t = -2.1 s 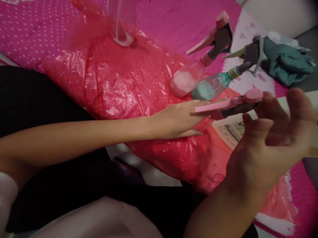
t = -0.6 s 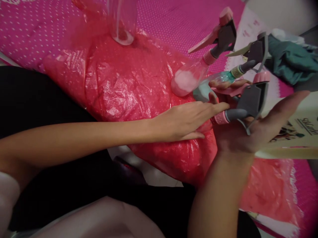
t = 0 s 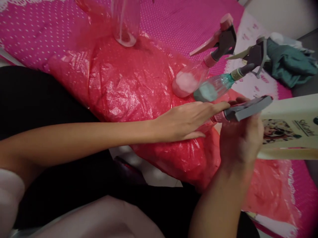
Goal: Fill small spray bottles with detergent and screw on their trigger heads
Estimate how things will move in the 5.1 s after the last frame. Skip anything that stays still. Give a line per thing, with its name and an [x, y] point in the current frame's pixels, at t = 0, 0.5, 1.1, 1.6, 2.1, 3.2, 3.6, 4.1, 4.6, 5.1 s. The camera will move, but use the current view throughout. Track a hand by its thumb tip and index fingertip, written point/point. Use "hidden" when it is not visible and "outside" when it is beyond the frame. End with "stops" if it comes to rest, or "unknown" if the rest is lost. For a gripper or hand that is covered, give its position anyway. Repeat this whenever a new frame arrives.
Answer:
clear pink spray bottle with gray and pink trigger head: [226, 116] [226, 115] [229, 121] [225, 110] [226, 109] [229, 110] [230, 115] [228, 109] [226, 113] [230, 111]
left hand: [209, 135]/[226, 107] [208, 134]/[225, 107] [210, 132]/[228, 114] [204, 135]/[221, 108] [209, 136]/[219, 105] [207, 132]/[227, 107] [209, 136]/[228, 109] [211, 134]/[227, 107] [211, 133]/[227, 107] [205, 134]/[223, 112]
right hand: [256, 107]/[239, 100] [229, 137]/[240, 133] [212, 126]/[241, 99] [221, 112]/[232, 102] [217, 116]/[242, 107] [216, 112]/[240, 107] [215, 119]/[228, 110] [214, 113]/[223, 109] [222, 112]/[224, 107] [218, 116]/[229, 100]

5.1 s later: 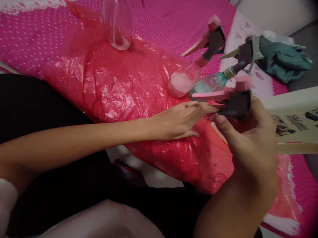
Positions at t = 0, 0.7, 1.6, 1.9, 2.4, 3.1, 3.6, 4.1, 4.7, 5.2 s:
clear pink spray bottle with gray and pink trigger head: [224, 109] [224, 112] [225, 117] [223, 121] [220, 114] [224, 107] [215, 110] [217, 110] [219, 110] [216, 109]
left hand: [200, 133]/[217, 111] [200, 135]/[214, 118] [196, 137]/[211, 120] [205, 134]/[223, 112] [200, 133]/[226, 108] [203, 131]/[231, 96] [204, 131]/[224, 102] [202, 132]/[228, 98] [201, 133]/[226, 105] [202, 132]/[228, 102]
right hand: [211, 114]/[221, 99] [209, 117]/[225, 108] [213, 118]/[229, 112] [224, 124]/[229, 116] [221, 120]/[245, 102] [223, 115]/[243, 88] [212, 108]/[231, 103] [216, 109]/[230, 102] [217, 115]/[229, 94] [214, 109]/[220, 96]

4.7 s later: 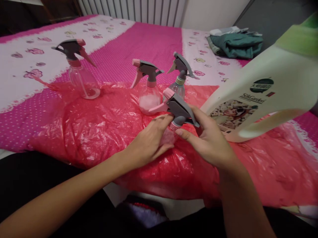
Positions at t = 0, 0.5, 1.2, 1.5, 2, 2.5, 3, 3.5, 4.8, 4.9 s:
clear pink spray bottle with gray and pink trigger head: [175, 123] [173, 122] [174, 123] [174, 125] [172, 125] [169, 125] [166, 126] [158, 132] [163, 133] [163, 132]
left hand: [175, 146]/[178, 116] [175, 146]/[175, 115] [176, 146]/[177, 115] [176, 147]/[176, 117] [172, 147]/[173, 116] [169, 147]/[170, 116] [168, 134]/[173, 117] [162, 133]/[171, 125] [162, 134]/[167, 130] [161, 135]/[164, 133]
right hand: [174, 128]/[173, 108] [171, 123]/[172, 110] [170, 127]/[168, 111] [170, 128]/[170, 118] [168, 130]/[167, 121] [172, 129]/[171, 116] [161, 142]/[165, 123] [164, 147]/[159, 126] [163, 145]/[167, 127] [162, 146]/[165, 127]

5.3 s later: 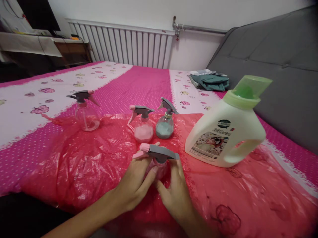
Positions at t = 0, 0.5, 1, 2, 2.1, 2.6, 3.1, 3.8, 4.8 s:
clear pink spray bottle with gray and pink trigger head: [159, 163] [159, 163] [157, 164] [157, 165] [157, 165] [157, 163] [155, 165] [152, 168] [157, 166]
left hand: [155, 167]/[162, 156] [155, 166]/[159, 155] [159, 165]/[167, 155] [157, 167]/[162, 159] [157, 168]/[162, 158] [158, 170]/[163, 155] [160, 167]/[163, 154] [155, 169]/[156, 158] [157, 167]/[161, 163]
right hand: [159, 176]/[163, 156] [158, 176]/[162, 157] [157, 174]/[159, 159] [158, 177]/[159, 158] [158, 177]/[158, 158] [157, 175]/[159, 158] [156, 177]/[158, 158] [156, 183]/[155, 156] unknown

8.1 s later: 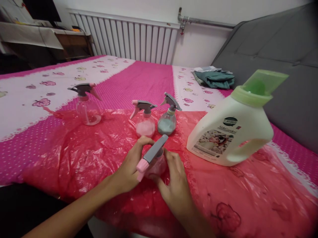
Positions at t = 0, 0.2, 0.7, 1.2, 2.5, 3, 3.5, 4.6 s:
right hand: [154, 170]/[160, 149] [153, 170]/[160, 149] [154, 170]/[163, 149] [160, 171]/[166, 156] [163, 167]/[164, 149] [163, 167]/[167, 152] [165, 167]/[167, 154] [165, 166]/[166, 146]

